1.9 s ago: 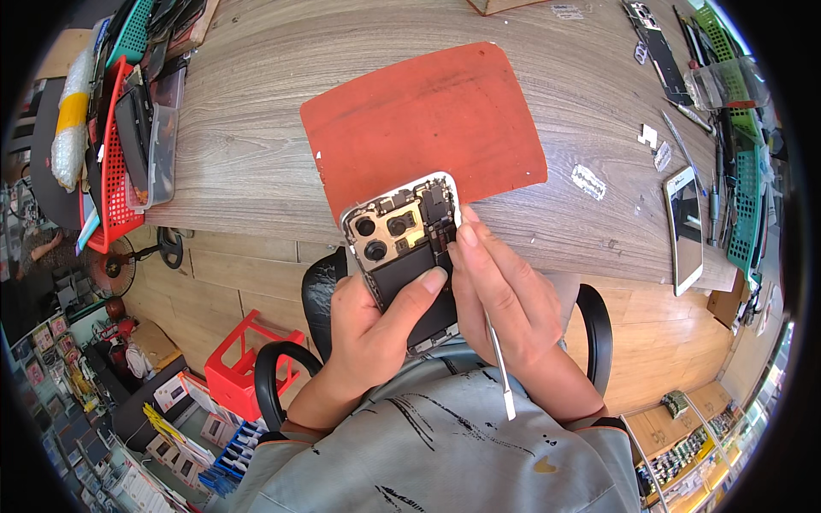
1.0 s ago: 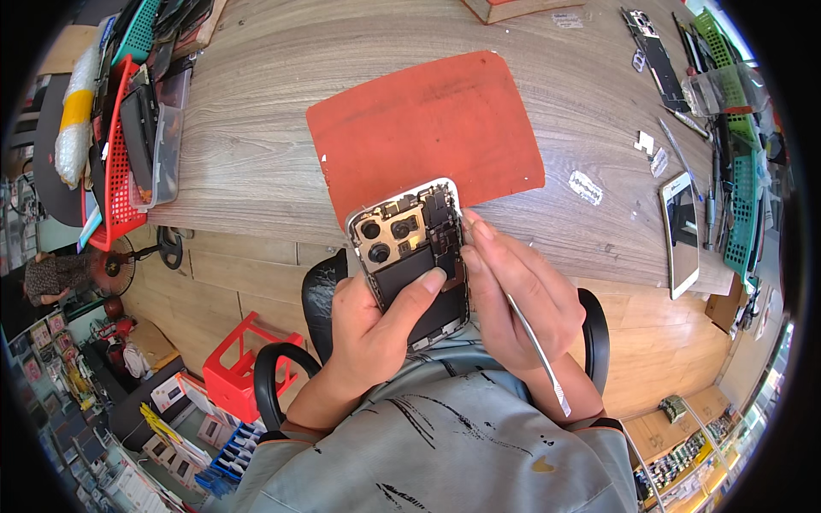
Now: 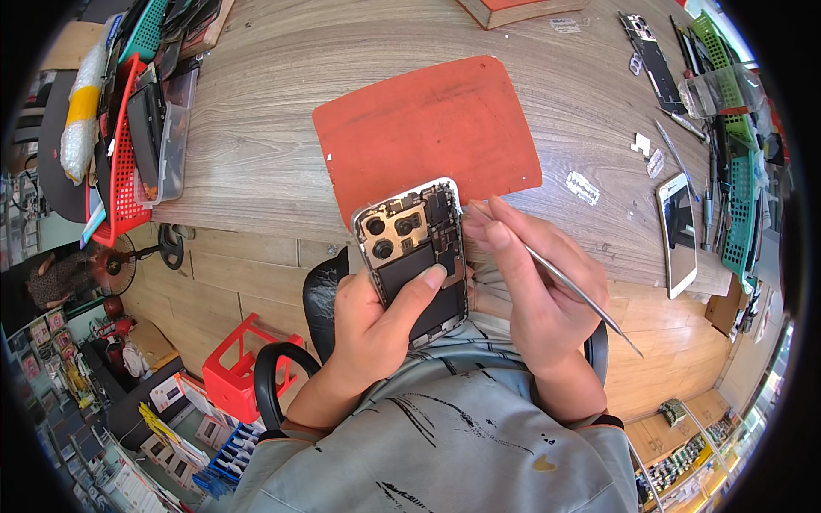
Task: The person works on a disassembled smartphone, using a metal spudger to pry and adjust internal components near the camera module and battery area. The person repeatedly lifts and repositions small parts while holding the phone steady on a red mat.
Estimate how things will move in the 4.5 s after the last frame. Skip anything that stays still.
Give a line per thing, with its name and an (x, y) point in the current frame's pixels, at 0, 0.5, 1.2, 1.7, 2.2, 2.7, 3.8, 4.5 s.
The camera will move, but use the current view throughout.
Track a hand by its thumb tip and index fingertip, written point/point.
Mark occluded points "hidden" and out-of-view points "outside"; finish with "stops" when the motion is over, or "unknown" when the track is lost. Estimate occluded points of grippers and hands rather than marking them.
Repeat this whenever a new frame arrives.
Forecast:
metal spudger: (562, 276) (513, 274) (496, 273) (575, 251) (576, 298) (502, 317) (508, 313) (514, 310)
right hand: (499, 232)/(492, 200) (473, 228)/(488, 195) (470, 218)/(478, 181) (557, 186)/(560, 152) (523, 257)/(540, 191) (472, 270)/(467, 249) (477, 269)/(460, 243) (477, 267)/(462, 241)

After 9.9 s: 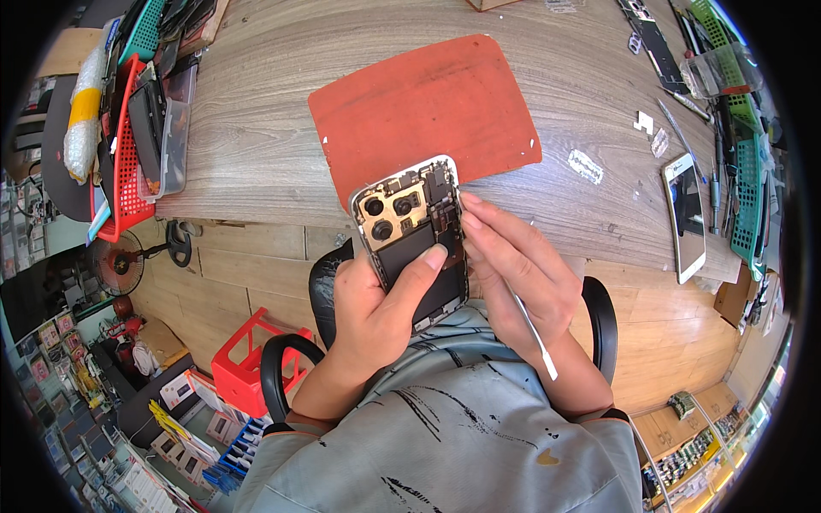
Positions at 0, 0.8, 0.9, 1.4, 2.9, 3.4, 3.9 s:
opened smartphone with exposed internals: (412, 241) (411, 239) (412, 239) (411, 239) (456, 268) (437, 263) (418, 250)
metal spudger: (511, 285) (508, 287) (509, 287) (537, 287) (524, 309) (578, 302) (648, 284)
left hand: (432, 255)/(434, 233) (431, 255)/(434, 232) (431, 256)/(434, 232) (432, 250)/(439, 231) (457, 300)/(451, 259) (440, 292)/(440, 269) (436, 250)/(458, 233)
right hand: (470, 241)/(463, 210) (472, 240)/(466, 209) (472, 240)/(466, 209) (498, 232)/(497, 197) (493, 248)/(504, 242) (543, 213)/(553, 213) (578, 219)/(582, 173)

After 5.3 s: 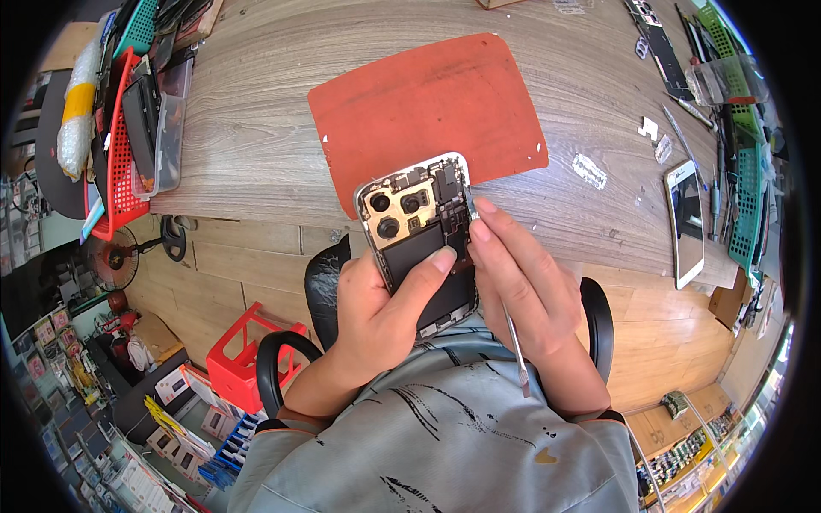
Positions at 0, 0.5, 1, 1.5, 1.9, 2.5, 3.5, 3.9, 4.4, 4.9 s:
right hand: (482, 245)/(478, 220) (480, 237)/(479, 216) (484, 237)/(480, 215) (483, 237)/(480, 215) (480, 237)/(480, 214) (485, 241)/(487, 219) (474, 236)/(484, 209) (474, 233)/(484, 209) stops

